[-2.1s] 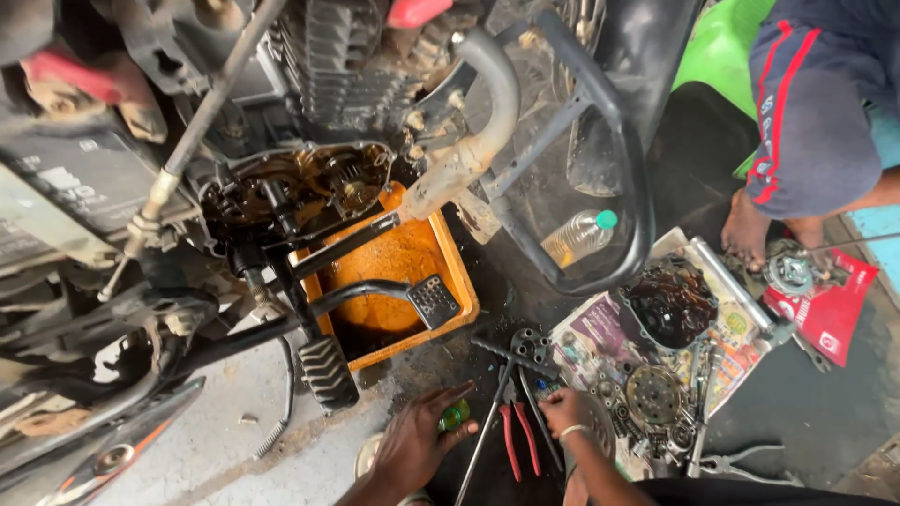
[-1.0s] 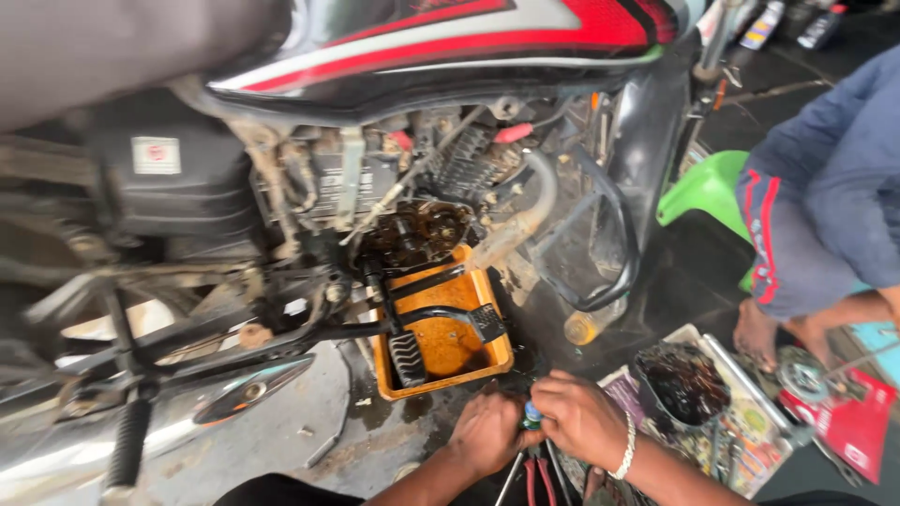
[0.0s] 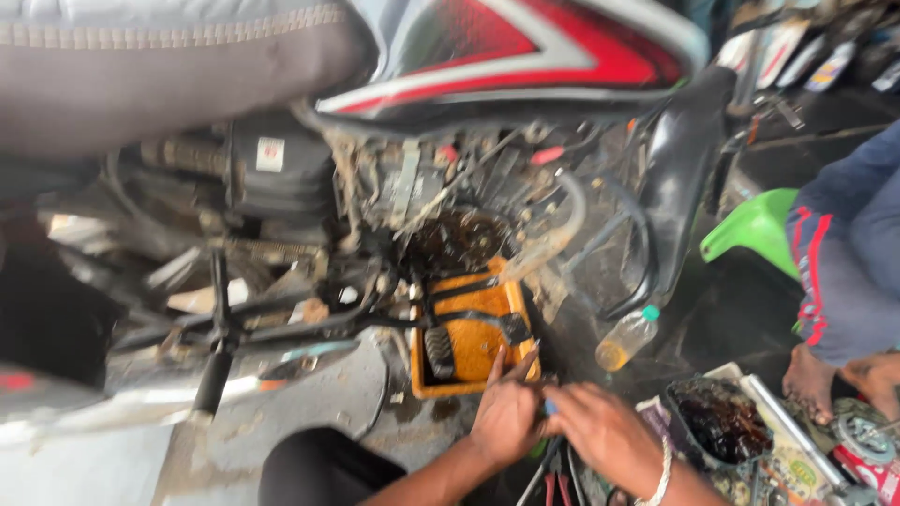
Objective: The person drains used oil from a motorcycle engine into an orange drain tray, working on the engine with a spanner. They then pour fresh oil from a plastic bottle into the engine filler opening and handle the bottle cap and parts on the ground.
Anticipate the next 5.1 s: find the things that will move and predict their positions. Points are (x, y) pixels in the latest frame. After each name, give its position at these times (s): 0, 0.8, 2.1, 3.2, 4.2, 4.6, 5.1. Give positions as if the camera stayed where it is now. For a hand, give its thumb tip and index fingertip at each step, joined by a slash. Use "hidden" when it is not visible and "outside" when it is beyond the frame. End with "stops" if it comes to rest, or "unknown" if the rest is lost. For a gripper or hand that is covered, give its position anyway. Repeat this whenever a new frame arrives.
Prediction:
green plastic bottle with blue cap: (547, 415) (547, 407) (544, 412) (540, 407) (629, 376) (632, 408) (638, 429)
left hand: (568, 430)/(559, 388) (568, 423)/(556, 387) (552, 433)/(538, 409) (560, 434)/(544, 402) (489, 288)/(491, 294) (479, 279)/(480, 278) (476, 276)/(477, 278)
right hand: (550, 426)/(552, 392) (544, 419)/(550, 383) (528, 419)/(549, 403) (534, 417)/(546, 398) (613, 391)/(617, 359) (623, 425)/(615, 380) (638, 435)/(626, 412)

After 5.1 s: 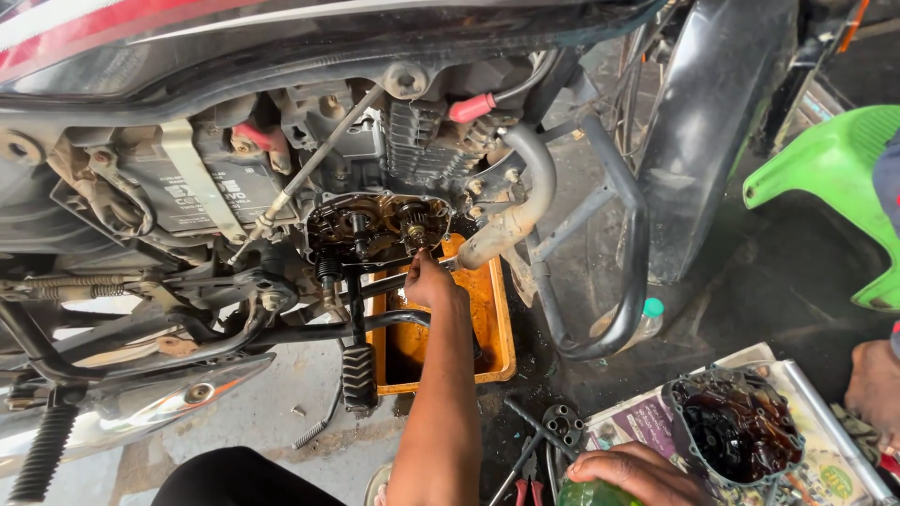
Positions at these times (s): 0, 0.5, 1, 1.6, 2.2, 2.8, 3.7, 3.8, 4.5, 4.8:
green plastic bottle with blue cap: (596, 495) (595, 441) (493, 357) (462, 280) (483, 264) (461, 265) (454, 269) (458, 264) (471, 265) (477, 262)
small metal oil strainer screen: hidden (436, 266) (429, 275) hidden hidden (434, 290) (425, 277) (424, 276) (410, 279) (411, 283)
left hand: (421, 251)/(424, 252) (437, 271)/(427, 274) (435, 282)/(442, 283) (431, 268)/(444, 272) (427, 264)/(443, 273) (435, 288)/(440, 302) (431, 273)/(433, 275) (424, 267)/(431, 277) (400, 252)/(423, 270) (404, 267)/(420, 275)
right hand: (596, 505)/(584, 467) (557, 422)/(575, 366) (460, 386)/(474, 331) (479, 260)/(488, 258) (469, 267)/(497, 241) (450, 268)/(478, 242) (443, 272)/(474, 247) (445, 271)/(477, 247) (469, 272)/(501, 241) (473, 271)/(500, 235)

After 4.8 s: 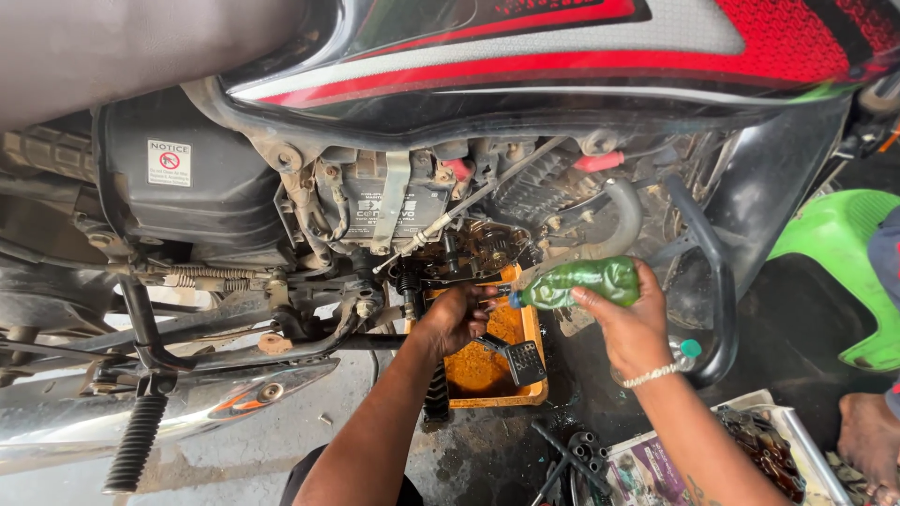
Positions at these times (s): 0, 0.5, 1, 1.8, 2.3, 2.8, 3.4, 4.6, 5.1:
green plastic bottle with blue cap: (579, 285) (576, 275) (530, 232) (515, 238) (493, 257) (486, 259) (501, 264) (531, 256) (526, 277)
small metal oil strainer screen: (487, 301) (487, 298) (475, 293) (473, 312) (463, 313) (459, 311) (465, 310) hidden hidden
left hand: (481, 285)/(495, 294) (485, 291)/(491, 279) (488, 303)/(483, 291) (480, 326)/(476, 310) (479, 327)/(473, 321) (471, 316)/(473, 317) (477, 314)/(469, 324) (479, 325)/(468, 311) (486, 339)/(469, 317)
right hand: (576, 293)/(602, 263) (566, 279)/(600, 258) (516, 236)/(567, 228) (498, 244)/(546, 230) (482, 265)/(523, 245) (476, 268)/(518, 251) (486, 274)/(525, 252) (519, 266)/(566, 243) (514, 287)/(556, 268)

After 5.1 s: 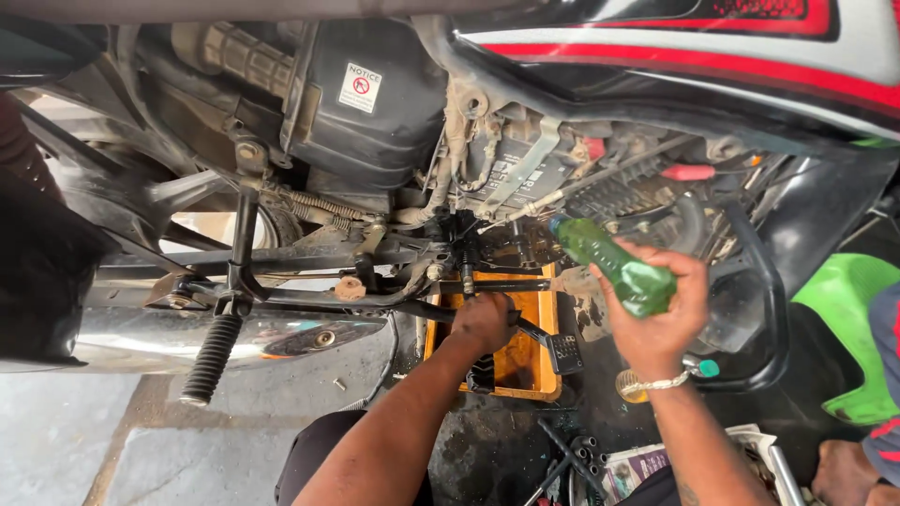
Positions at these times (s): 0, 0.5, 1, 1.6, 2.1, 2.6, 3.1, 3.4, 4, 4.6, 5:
green plastic bottle with blue cap: (615, 263) (591, 283) (665, 278) (658, 271) (661, 272) (679, 266) (642, 272) (626, 270) (641, 286) (679, 325) (670, 328)
small metal oil strainer screen: hidden hidden hidden hidden hidden hidden hidden hidden (529, 287) (555, 302) (575, 314)
left hand: (518, 329)/(502, 306) (523, 319)/(508, 300) (538, 311)/(526, 309) (517, 331)/(509, 303) (523, 333)/(508, 314) (530, 322)/(507, 313) (516, 322)/(498, 309) (508, 325)/(484, 304) (546, 293)/(547, 284) (598, 303)/(599, 302) (589, 315)/(583, 322)
right hand: (598, 271)/(649, 258) (589, 294)/(631, 279) (642, 282)/(696, 269) (643, 273)/(689, 267) (647, 273)/(687, 264) (657, 268)/(701, 259) (631, 272)/(670, 262) (615, 271)/(649, 260) (631, 290)/(673, 277) (675, 330)/(722, 290) (656, 336)/(677, 313)

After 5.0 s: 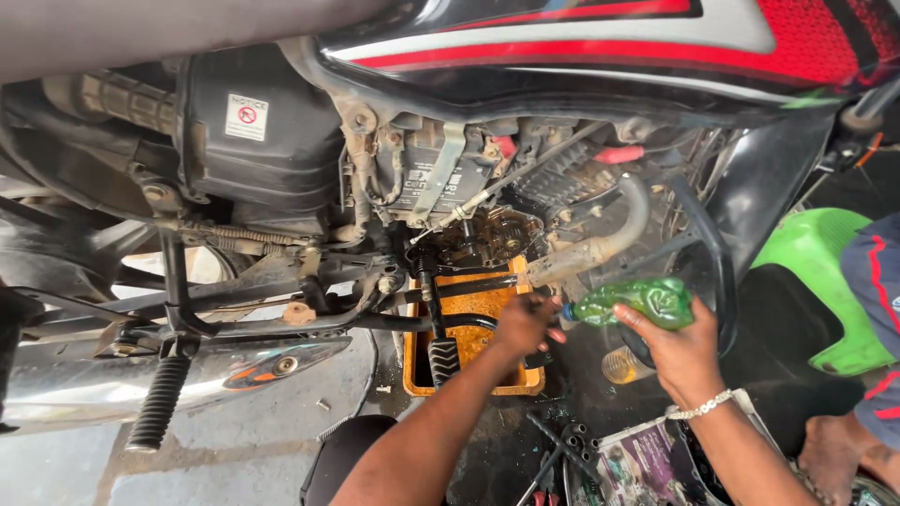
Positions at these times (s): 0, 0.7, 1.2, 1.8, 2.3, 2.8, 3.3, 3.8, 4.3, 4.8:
green plastic bottle with blue cap: (633, 304) (617, 285) (598, 285) (588, 280) (601, 275) (583, 268) (625, 239) (629, 239) (615, 239) (610, 242)
small metal oil strainer screen: (547, 302) (532, 297) (516, 294) (502, 292) (499, 289) (493, 296) hidden hidden hidden hidden
left hand: (559, 301)/(556, 309) (546, 311)/(530, 309) (527, 292)/(525, 302) (509, 297)/(508, 273) (496, 270)/(507, 291) (502, 306)/(499, 297) (497, 329)/(486, 325) (496, 329)/(483, 319) (496, 334)/(487, 328) (498, 333)/(489, 325)
right hand: (620, 313)/(637, 288) (607, 287)/(627, 275) (589, 288)/(610, 275) (575, 288)/(596, 275) (589, 281)/(611, 268) (569, 274)/(589, 260) (611, 238)/(649, 229) (607, 237)/(640, 230) (594, 238)/(626, 232) (591, 241)/(623, 236)

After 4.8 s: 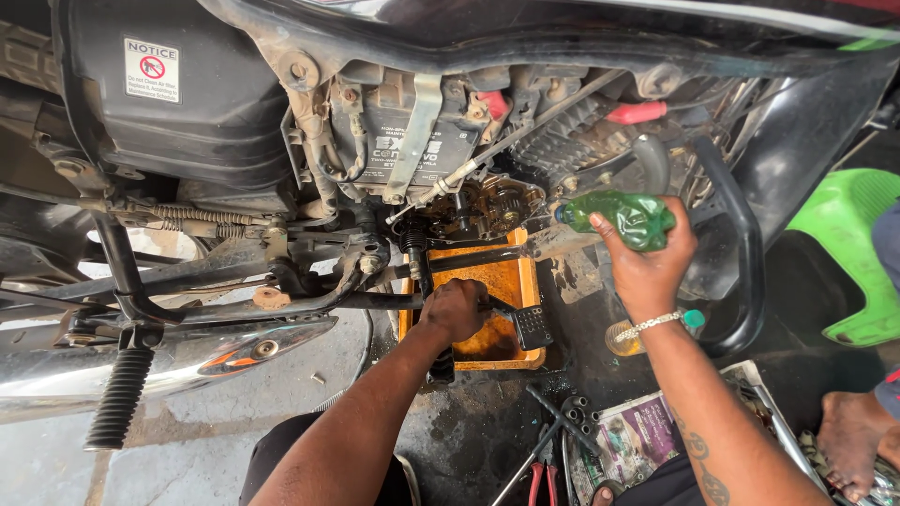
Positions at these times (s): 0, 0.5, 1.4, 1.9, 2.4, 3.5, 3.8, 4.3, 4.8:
green plastic bottle with blue cap: (616, 218) (615, 218) (606, 224) (591, 228) (591, 226) (546, 223) (550, 213) (499, 233) (496, 240)
left hand: (492, 316)/(482, 306) (499, 304)/(488, 293) (535, 278)/(506, 227) (537, 274)/(509, 227) (509, 281)/(497, 278) (462, 285)/(451, 289) (471, 281)/(459, 281) (478, 289)/(466, 292) (462, 283)/(452, 289)
right hand: (594, 217)/(631, 210) (594, 219)/(628, 212) (599, 235)/(631, 215) (579, 235)/(603, 222) (579, 234)/(608, 222) (538, 230)/(567, 217) (540, 222)/(579, 207) (496, 241)/(519, 220) (485, 251)/(509, 230)

